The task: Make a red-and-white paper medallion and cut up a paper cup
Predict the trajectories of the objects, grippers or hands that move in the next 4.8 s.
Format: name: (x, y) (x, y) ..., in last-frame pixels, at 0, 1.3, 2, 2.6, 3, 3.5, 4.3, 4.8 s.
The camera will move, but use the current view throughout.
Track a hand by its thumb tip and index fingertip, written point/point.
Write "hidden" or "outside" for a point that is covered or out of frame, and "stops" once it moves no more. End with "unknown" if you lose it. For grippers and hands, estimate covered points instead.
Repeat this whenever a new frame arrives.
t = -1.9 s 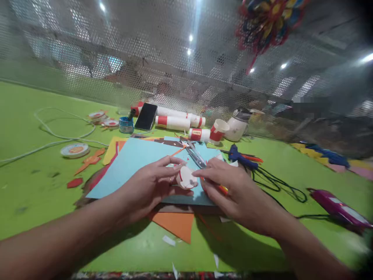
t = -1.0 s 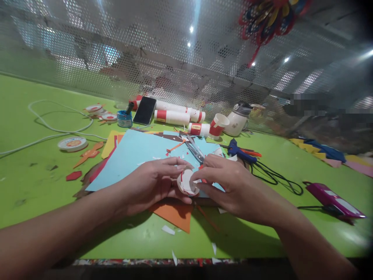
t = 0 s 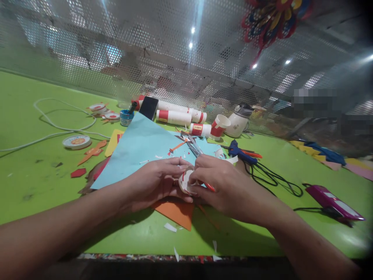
red-and-white paper medallion: (188, 182) (189, 178) (189, 177) (190, 174) stops
left hand: (189, 170)/(195, 171) (188, 165)/(196, 168) (189, 164)/(196, 167) (188, 163)/(194, 161) stops
right hand: (192, 185)/(194, 192) (200, 169)/(203, 172) (205, 172)/(206, 172) (208, 166)/(200, 159) (206, 165)/(198, 159) (204, 165)/(198, 159) stops

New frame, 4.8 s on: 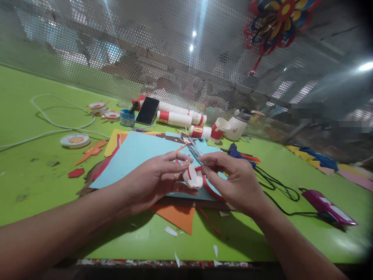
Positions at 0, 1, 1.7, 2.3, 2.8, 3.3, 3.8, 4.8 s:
red-and-white paper medallion: (192, 177) (193, 175) (193, 177) (193, 174) (192, 174) (188, 177) (190, 184) (192, 181)
left hand: (191, 164)/(195, 163) (192, 164)/(195, 162) (192, 166)/(194, 163) (190, 164)/(194, 160) (188, 161)/(195, 160) (188, 160)/(200, 168) (192, 165)/(204, 182) (201, 187)/(200, 167)
right hand: (206, 171)/(198, 163) (211, 160)/(206, 160) (202, 170)/(200, 175) (202, 164)/(199, 169) (215, 158)/(216, 162) (207, 163)/(203, 168) (201, 173)/(199, 179) (202, 173)/(198, 180)

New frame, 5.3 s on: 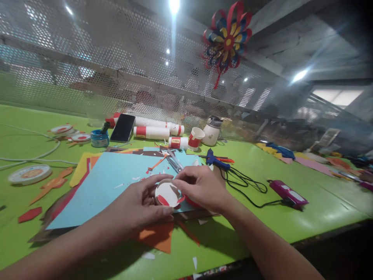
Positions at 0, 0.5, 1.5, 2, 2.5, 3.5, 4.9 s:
red-and-white paper medallion: (168, 194) (163, 185) (162, 183) (160, 183) (160, 187) (159, 188) (157, 189)
blue hot glue gun: (216, 161) (217, 162) (225, 143) (220, 161) (203, 175) (196, 182) (194, 183)
left hand: (177, 210)/(176, 180) (173, 197)/(168, 173) (172, 194)/(168, 172) (171, 193)/(169, 176) (171, 196)/(169, 180) (168, 198)/(166, 185) (167, 199)/(164, 189)
right hand: (176, 182)/(176, 188) (216, 155)/(217, 152) (220, 148)/(220, 149) (219, 174)/(211, 177) (203, 186)/(205, 192) (196, 191)/(198, 197) (192, 192)/(193, 199)

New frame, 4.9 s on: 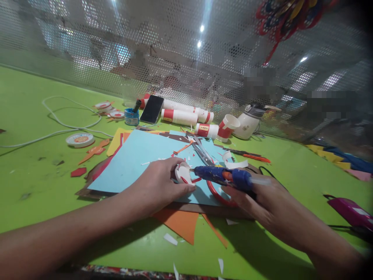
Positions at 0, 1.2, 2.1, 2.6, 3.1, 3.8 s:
right hand: (227, 187)/(225, 195) (227, 186)/(228, 197) (222, 188)/(224, 196) (228, 185)/(233, 197) (224, 187)/(225, 195) (231, 183)/(236, 194)

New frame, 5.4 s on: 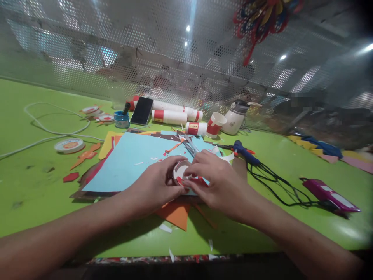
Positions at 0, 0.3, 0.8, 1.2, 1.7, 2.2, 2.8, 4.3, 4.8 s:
left hand: (188, 189)/(190, 164) (185, 187)/(189, 167) (188, 187)/(189, 167) (187, 188)/(190, 170) (189, 188)/(189, 172) (190, 189)/(190, 174) (190, 189)/(189, 174) (196, 185)/(181, 168) (197, 185)/(182, 168)
right hand: (190, 178)/(189, 183) (185, 180)/(185, 186) (190, 177)/(189, 184) (187, 176)/(185, 180) (190, 171)/(185, 175) (191, 173)/(184, 178) (192, 171)/(185, 176) (191, 161)/(190, 163) (193, 163)/(192, 166)

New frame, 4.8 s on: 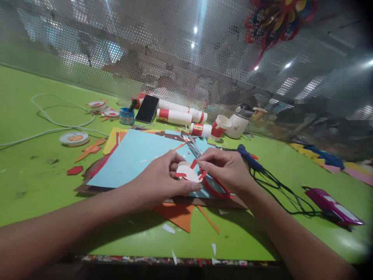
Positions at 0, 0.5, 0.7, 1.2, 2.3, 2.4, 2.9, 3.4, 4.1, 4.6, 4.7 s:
red-and-white paper medallion: (188, 173) (188, 175) (188, 175) (190, 178) (189, 180) (189, 180) (189, 180) (189, 180) (184, 183) (185, 179) (184, 179)
left hand: (203, 186)/(187, 168) (203, 188)/(188, 170) (203, 188)/(188, 170) (204, 193)/(190, 173) (203, 196)/(189, 175) (203, 196)/(190, 175) (203, 195)/(189, 175) (203, 196)/(192, 174) (193, 199)/(191, 187) (196, 198)/(193, 177) (195, 198)/(193, 176)
right hand: (199, 164)/(198, 167) (200, 165)/(199, 169) (202, 167)/(201, 169) (197, 171)/(198, 174) (199, 172)/(201, 177) (199, 172)/(201, 177) (198, 172)/(200, 177) (204, 158)/(207, 168) (189, 184)/(189, 191) (192, 176)/(193, 183) (192, 178)/(194, 186)

